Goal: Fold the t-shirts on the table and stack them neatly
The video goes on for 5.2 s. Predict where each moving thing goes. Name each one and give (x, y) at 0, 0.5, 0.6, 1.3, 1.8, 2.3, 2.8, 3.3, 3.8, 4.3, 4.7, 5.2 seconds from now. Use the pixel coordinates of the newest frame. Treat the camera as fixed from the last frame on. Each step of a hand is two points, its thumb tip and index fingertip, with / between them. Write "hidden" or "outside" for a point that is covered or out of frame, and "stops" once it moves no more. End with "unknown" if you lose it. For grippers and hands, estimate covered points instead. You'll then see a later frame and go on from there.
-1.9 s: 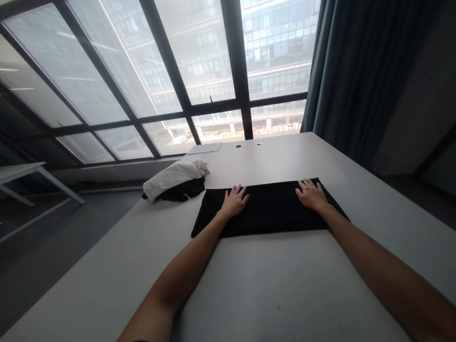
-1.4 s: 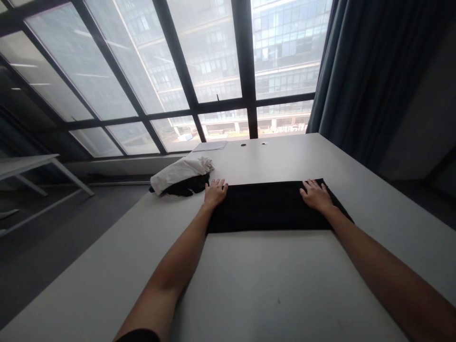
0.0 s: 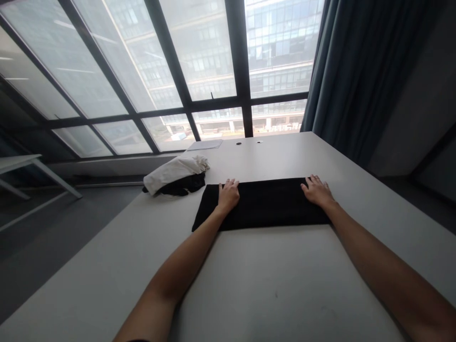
black t-shirt: (265, 202) (265, 202) (265, 202) (265, 201) (264, 200) (264, 199) (261, 199) (264, 201) (255, 201) (253, 202) (256, 200) (235, 196)
left hand: (237, 187)/(239, 181) (243, 184)/(238, 177) (256, 189)/(254, 181) unknown
right hand: (302, 184)/(306, 178) (326, 174)/(324, 175) (327, 177)/(328, 179) (319, 188)/(324, 186) (318, 187)/(321, 189) (320, 185)/(317, 179) (320, 185)/(315, 178) (316, 180)/(311, 171) (300, 174)/(294, 175) (306, 172)/(297, 172) (299, 176)/(291, 176) (263, 213)/(262, 186)

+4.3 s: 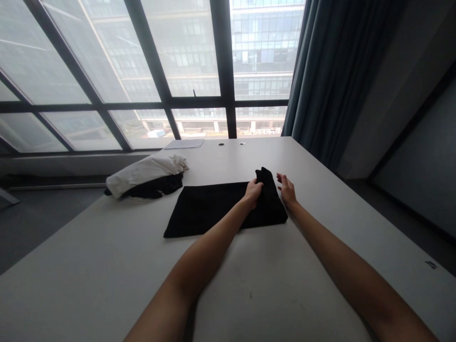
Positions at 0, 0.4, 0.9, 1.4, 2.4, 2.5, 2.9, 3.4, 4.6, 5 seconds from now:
black t-shirt: (232, 204) (234, 202) (213, 198) (205, 207) (209, 208) stops
left hand: (265, 183)/(266, 179) (247, 166)/(248, 162) unknown
right hand: (283, 175)/(275, 174) (276, 179)/(269, 178) (241, 215)/(240, 188) (241, 226)/(227, 208) (233, 233)/(219, 220) (229, 239)/(219, 224) unknown

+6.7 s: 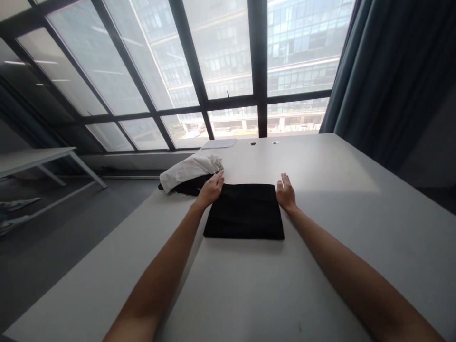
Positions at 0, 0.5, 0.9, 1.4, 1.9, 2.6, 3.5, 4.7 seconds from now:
black t-shirt: (245, 210) (245, 210) (245, 211) (245, 210) (245, 209) (327, 181) (361, 176) (364, 176)
left hand: (225, 179)/(225, 173) (221, 185)/(219, 183) (225, 205)/(216, 205) (226, 202)/(221, 199) (222, 199)/(221, 186) (293, 170)/(288, 161) (336, 167)/(328, 161) (330, 177)/(327, 168)
right hand: (280, 181)/(282, 173) (273, 186)/(275, 181) (270, 201)/(276, 203) (266, 204)/(271, 202) (270, 202)/(270, 196) (354, 174)/(347, 168) (385, 170)/(382, 166) (383, 180)/(383, 174)

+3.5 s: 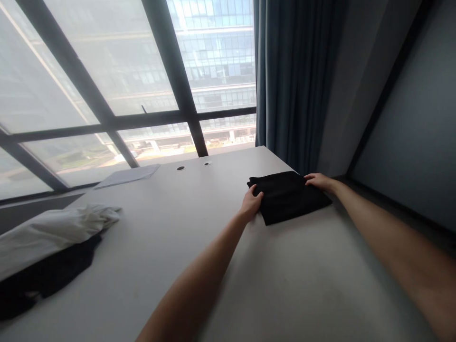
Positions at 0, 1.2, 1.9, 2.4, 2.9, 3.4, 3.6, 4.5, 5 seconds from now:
white t-shirt: (50, 236) (50, 236) (50, 236) (50, 236) (50, 236) (50, 236) (50, 236) (42, 242) (72, 239)
left hand: (264, 191)/(257, 184) (258, 208)/(255, 195) (194, 288)/(201, 262) (179, 303)/(188, 274) (175, 305)/(186, 280) (146, 276)/(159, 259) (51, 270)/(48, 250) (33, 286)/(22, 274) (53, 260)/(27, 233)
right hand: (305, 184)/(302, 179) (304, 199)/(304, 191) (216, 268)/(219, 246) (189, 289)/(192, 267) stops

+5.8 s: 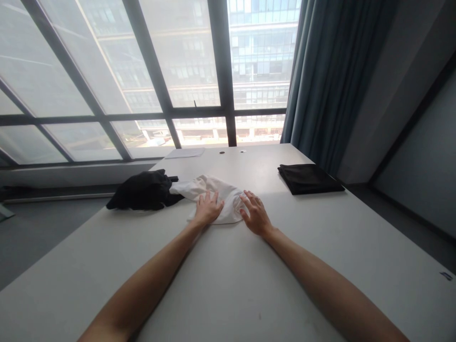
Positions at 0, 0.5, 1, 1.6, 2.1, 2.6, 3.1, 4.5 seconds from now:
white t-shirt: (217, 199) (228, 205) (218, 218) (228, 214) (239, 212) (253, 207) (255, 206) (261, 222)
left hand: (223, 203)/(218, 192) (226, 203)/(221, 197) (218, 202)/(216, 204) (250, 227)/(258, 222) (214, 196)/(217, 192) (211, 198)/(214, 189) (216, 198)/(217, 193) (210, 205)/(224, 203)
right hand: (242, 209)/(240, 196) (244, 211)/(244, 205) (241, 208)/(238, 214) (246, 204)/(247, 198) (255, 198)/(251, 193) (266, 180)/(265, 178) (280, 190)/(279, 191) (291, 262)/(282, 263)

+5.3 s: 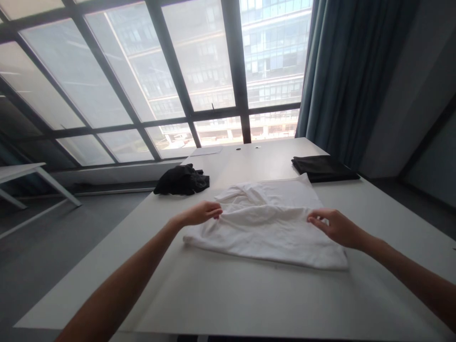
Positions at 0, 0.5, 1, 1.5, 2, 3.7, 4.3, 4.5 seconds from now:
white t-shirt: (267, 220) (261, 223) (257, 196) (255, 193) (253, 196) (256, 227) (255, 215) (255, 215)
left hand: (223, 214)/(219, 218) (230, 207)/(233, 199) (231, 181)/(231, 176) (219, 192)/(219, 191) (202, 202)/(201, 202) (236, 176)/(235, 173) (233, 171)/(229, 164) (231, 172)/(227, 165)
right hand: (309, 220)/(307, 224) (287, 204)/(286, 197) (279, 182)/(277, 178) (289, 183)/(288, 184) (303, 191)/(301, 194) (272, 179)/(275, 176) (267, 165)/(269, 163) (268, 165)/(270, 164)

